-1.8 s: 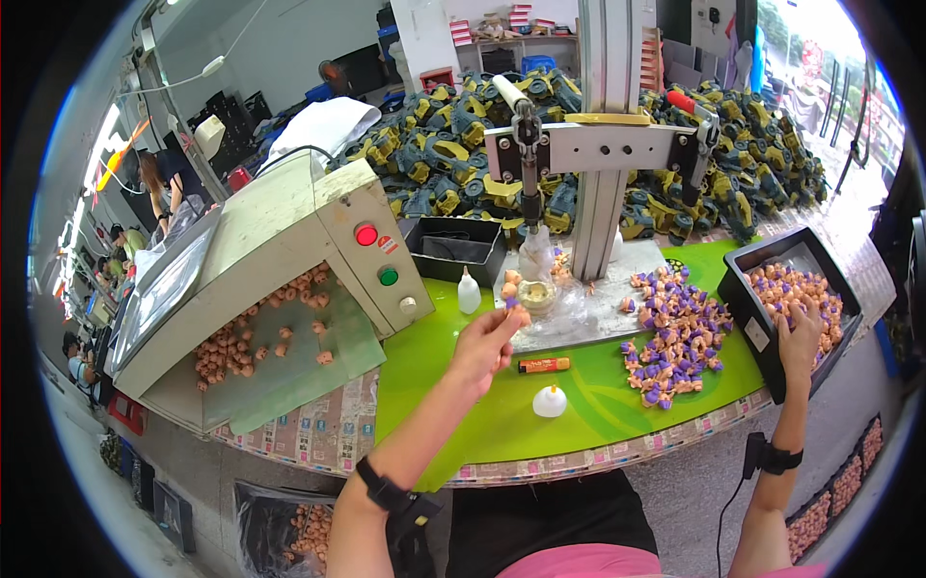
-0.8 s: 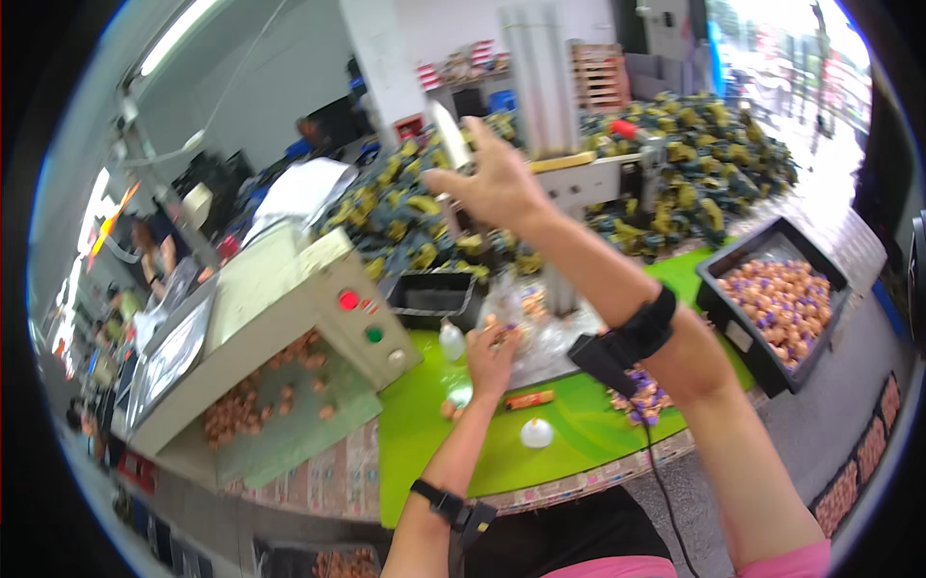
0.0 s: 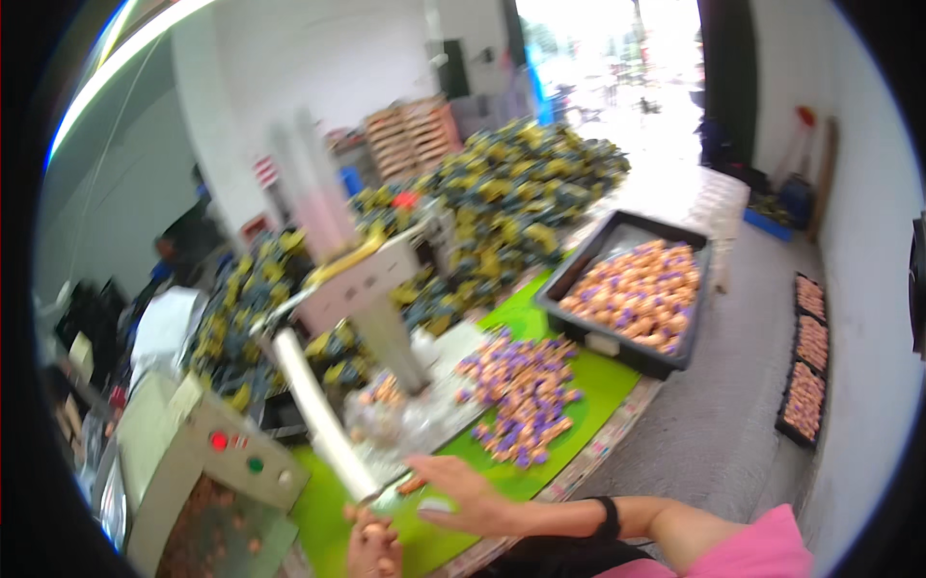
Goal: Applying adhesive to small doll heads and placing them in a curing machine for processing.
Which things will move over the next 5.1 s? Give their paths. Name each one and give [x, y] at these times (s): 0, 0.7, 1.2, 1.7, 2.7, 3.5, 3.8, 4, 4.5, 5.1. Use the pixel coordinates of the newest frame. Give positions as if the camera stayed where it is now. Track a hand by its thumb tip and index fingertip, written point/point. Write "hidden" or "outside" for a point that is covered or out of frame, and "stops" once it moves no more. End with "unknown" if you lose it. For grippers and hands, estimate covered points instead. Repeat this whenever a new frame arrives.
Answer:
white glue bottle with yellow nozzle: [435, 507] [512, 502] [517, 513] [510, 516] [461, 499] [450, 502] stops
peach doll head: [373, 535] [441, 547] [451, 544] [453, 543] [440, 548] [451, 560] [463, 551] [473, 549] [485, 555] [467, 551]
peach doll head: [385, 565] outside outside outside outside outside outside outside outside outside
purple doll body: hidden hidden hidden hidden hidden [485, 421] [494, 498] [492, 541] [496, 551] [471, 539]
left hand: [374, 523]/[378, 516] [433, 556]/[433, 537] [436, 553]/[448, 532] [436, 551]/[451, 532] [440, 561]/[430, 538] [433, 569]/[444, 548] [453, 561]/[457, 538] [462, 559]/[466, 537] [476, 561]/[483, 543] [457, 557]/[469, 546]
right hand: [423, 510]/[410, 456] [489, 528]/[479, 495] [492, 541]/[495, 512] [491, 541]/[491, 514] [465, 508]/[457, 487] [491, 429]/[485, 419] [498, 509]/[488, 500] [498, 551]/[485, 539] [509, 554]/[492, 548] [463, 513]/[444, 501]

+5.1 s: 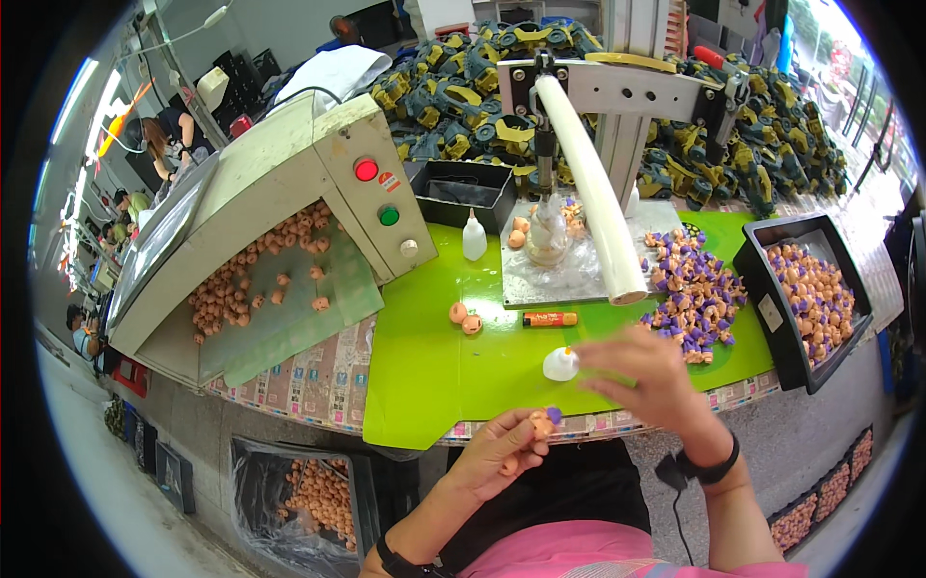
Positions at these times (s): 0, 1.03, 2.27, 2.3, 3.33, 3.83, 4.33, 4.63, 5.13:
white glue bottle with yellow nozzle: [560, 364] [560, 364] [560, 364] [560, 364] [560, 364] [565, 362] [611, 391] [626, 396] [615, 405]
white press lever: [592, 185] [592, 185] [592, 185] [592, 185] [579, 134] [589, 189] stops
peach doll head: [540, 425] [509, 411] [549, 233] [549, 233] hidden hidden hidden hidden hidden
peach doll head: [508, 465] [468, 452] hidden hidden hidden [511, 379] [533, 398] [538, 402] [544, 397]
purple doll body: [553, 415] [506, 394] hidden hidden hidden hidden hidden hidden hidden
left hand: [528, 426]/[545, 420] [476, 410]/[488, 405] [548, 239]/[540, 236] [548, 239]/[540, 235] [528, 258]/[520, 242] [500, 376]/[513, 364] [522, 401]/[535, 381] [533, 406]/[542, 382] [534, 406]/[544, 381]
right hand: [588, 383]/[582, 359] [545, 273]/[528, 249] [686, 304]/[677, 282] [682, 304]/[673, 283] [532, 265]/[525, 219] [551, 382]/[569, 331] [596, 408]/[615, 363] [605, 411]/[629, 377] [593, 420]/[616, 394]

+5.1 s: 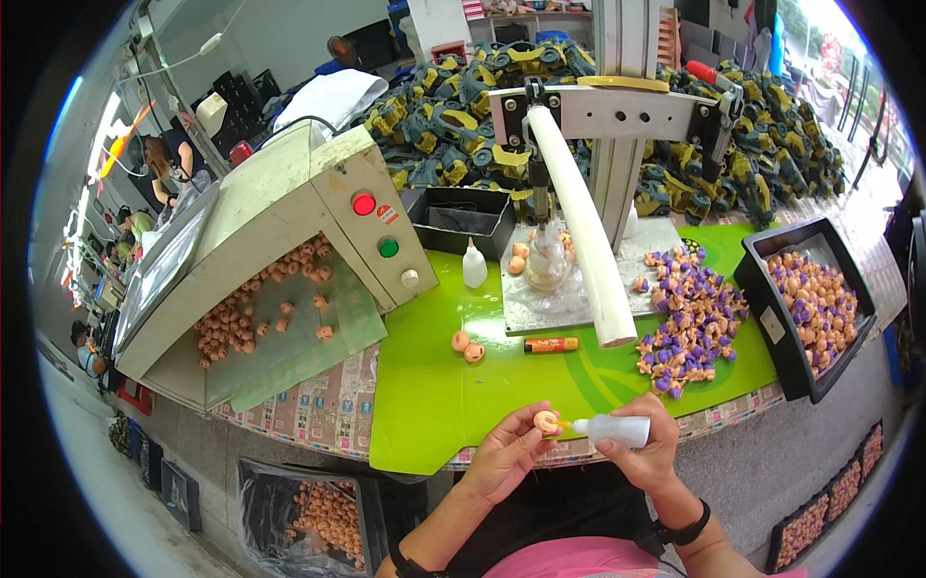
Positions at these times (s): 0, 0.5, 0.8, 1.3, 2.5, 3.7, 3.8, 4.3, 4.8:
white glue bottle with yellow nozzle: [615, 429] [614, 426] [622, 431] [598, 391] [565, 375] stops
white press lever: [582, 223] [582, 223] [582, 223] [582, 223] [582, 223] [529, 14] [519, 39] [520, 60] [520, 60]
peach doll head: [546, 422] [547, 422] [544, 422] [539, 423] [556, 436] [520, 444] [512, 444] [496, 426] [529, 280]
purple doll body: hidden hidden hidden hidden [580, 428] [521, 427] [513, 428] [496, 408] [522, 268]
left hand: [536, 431]/[545, 406] [537, 431]/[547, 407] [536, 431]/[544, 407] [533, 439]/[534, 409] [543, 446]/[553, 420] [506, 447]/[511, 430] [502, 448]/[507, 432] [484, 432]/[490, 412] [533, 283]/[529, 279]
right hand: [594, 444]/[616, 418] [594, 440]/[615, 416] [601, 441]/[623, 420] [588, 404]/[604, 378] [581, 436]/[583, 418] [518, 66]/[514, 33] [523, 66]/[520, 35] [535, 318]/[519, 305] [602, 319]/[593, 310]

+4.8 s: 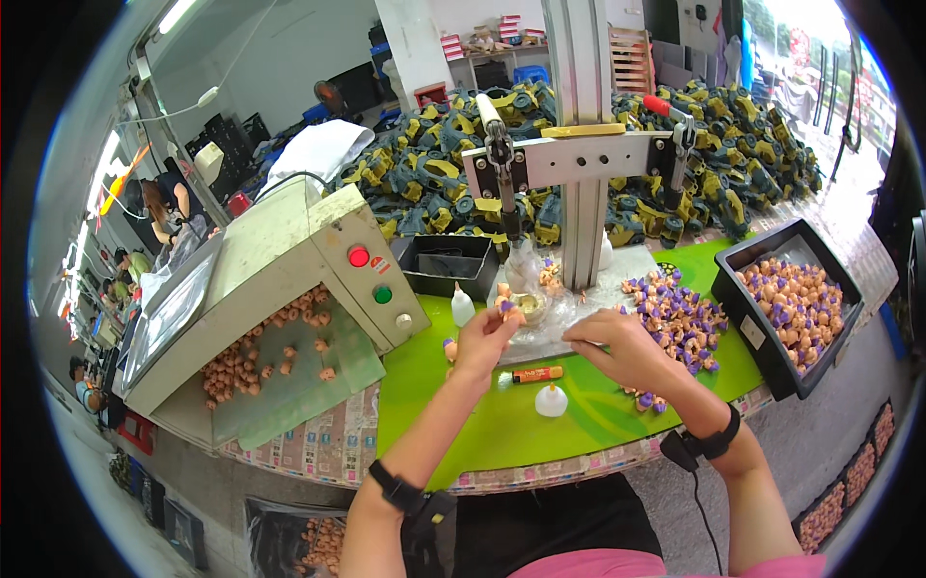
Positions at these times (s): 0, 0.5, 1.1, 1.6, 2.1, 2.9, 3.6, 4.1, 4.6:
white glue bottle with yellow nozzle: [550, 400] [550, 400] [550, 400] [550, 400] [550, 401] [596, 444] [591, 443] [593, 426] [549, 400]
white press lever: [491, 116] [491, 116] [488, 56] [537, 267] stops
peach doll head: hidden hidden hidden hidden [471, 390] [527, 438] [529, 438] [526, 439] [514, 451]
purple doll body: [506, 306] [525, 298] hidden hidden hidden hidden hidden hidden hidden
left hand: [518, 319]/[515, 316] [529, 309]/[520, 298] [532, 308]/[521, 299] [472, 379]/[464, 359] [487, 399]/[482, 382] [522, 449]/[524, 429] [526, 450]/[527, 430] [526, 452]/[522, 431] [513, 468]/[503, 440]
right hand: [580, 346]/[571, 339] [562, 267]/[553, 243] [463, 102]/[496, 60] [543, 350]/[552, 264] [548, 418]/[557, 375] [575, 461]/[598, 435] [574, 458]/[592, 434] [580, 439]/[595, 417] [575, 416]/[578, 385]

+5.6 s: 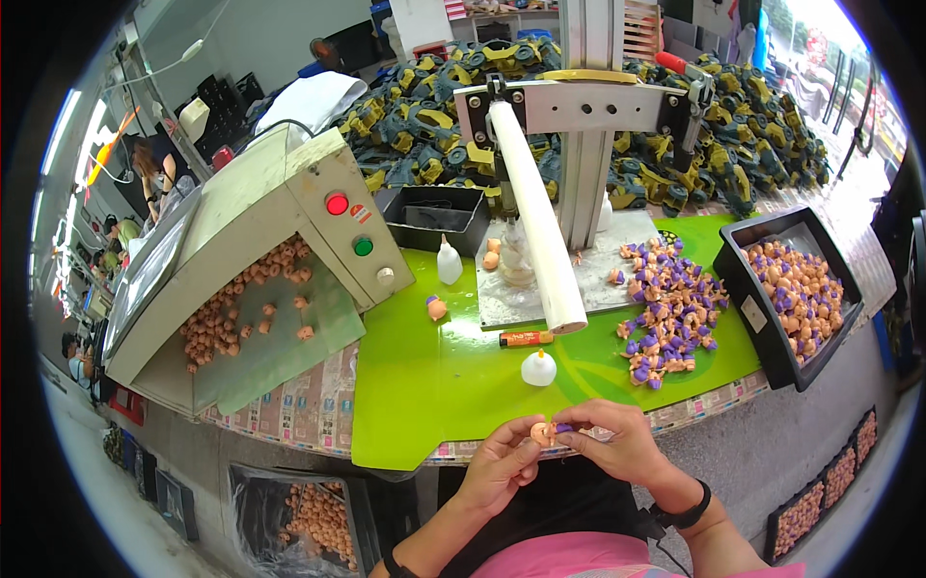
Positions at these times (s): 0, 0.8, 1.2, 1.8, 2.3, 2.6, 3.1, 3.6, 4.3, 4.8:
white glue bottle with yellow nozzle: [538, 368] [538, 368] [538, 368] [538, 368] [538, 368] [538, 368] [538, 368] [538, 368] [538, 368] [568, 386]
white press lever: [538, 214] [538, 214] [496, 13] [487, 52] [487, 52] [487, 52] [487, 52] [482, 44] [539, 213] [539, 213]
peach doll head: hidden hidden [522, 270] [517, 260] [788, 275] hidden hidden hidden hidden hidden
peach doll head: [541, 433] [539, 434] [494, 423] [474, 419] [408, 394] [468, 300] [507, 268] [516, 266] hidden hidden
peach doll head: hidden hidden hidden hidden hidden hidden hidden hidden [475, 361] [505, 408]
purple doll body: [561, 429] [551, 424] [498, 410] [475, 405] [404, 376] [460, 286] [509, 261] [516, 260] hidden hidden
left hand: [534, 445]/[540, 421] [531, 441]/[537, 422] [485, 427]/[495, 410] [467, 425]/[477, 405] [399, 390]/[408, 375] [464, 296]/[471, 297] [515, 272]/[505, 261] [521, 272]/[509, 261] [481, 363]/[480, 340] [500, 409]/[500, 391]
right hand: [565, 435]/[560, 417] [561, 429]/[553, 412] [499, 82]/[484, 46] [524, 294]/[504, 273] [783, 276]/[782, 270] [759, 277]/[758, 263] [635, 321]/[628, 308] [463, 85]/[509, 25] [550, 357]/[570, 289] [555, 405]/[562, 364]

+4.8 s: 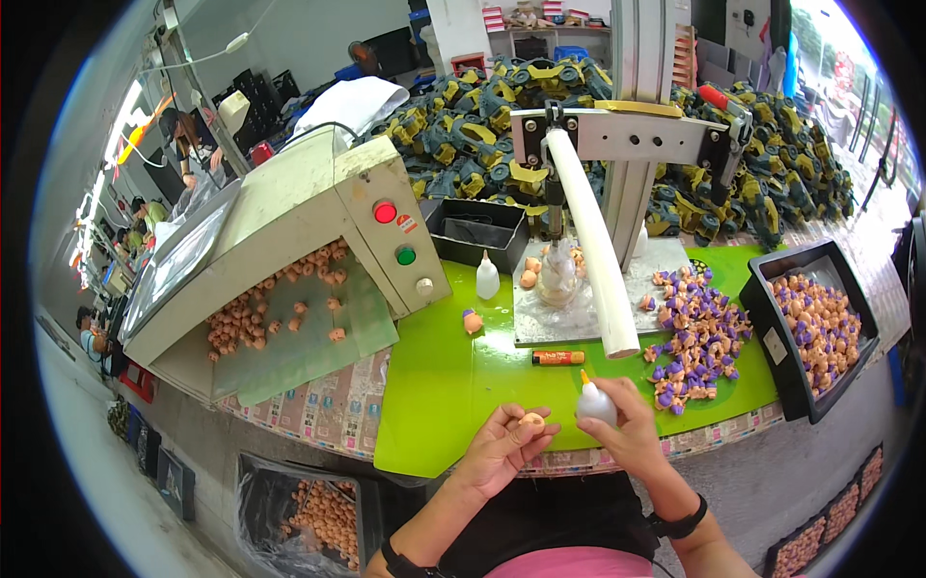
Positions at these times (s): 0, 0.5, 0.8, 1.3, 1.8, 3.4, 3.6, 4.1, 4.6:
white glue bottle with yellow nozzle: [596, 406] [628, 427] [621, 431] [612, 431] [617, 436] [573, 385] stops
peach doll head: [532, 423] [546, 426] [547, 425] [547, 423] [546, 424] [548, 429] [565, 434] [579, 440] [569, 432]
purple doll body: hidden hidden hidden hidden hidden hidden [618, 377] [596, 433] [582, 420]
left hand: [528, 423]/[529, 406] [539, 429]/[544, 413] [542, 438]/[543, 416] [544, 434]/[543, 412] [544, 436]/[541, 413] [543, 444]/[541, 418] [555, 444]/[560, 419] [570, 452]/[573, 427] [561, 438]/[565, 418]
right hand: [581, 424]/[592, 384] [607, 443]/[630, 416] [601, 445]/[622, 420] [594, 444]/[616, 420] [599, 447]/[620, 426] [639, 356]/[637, 349] [622, 380]/[623, 365] [596, 439]/[602, 426] [608, 386]/[603, 373]

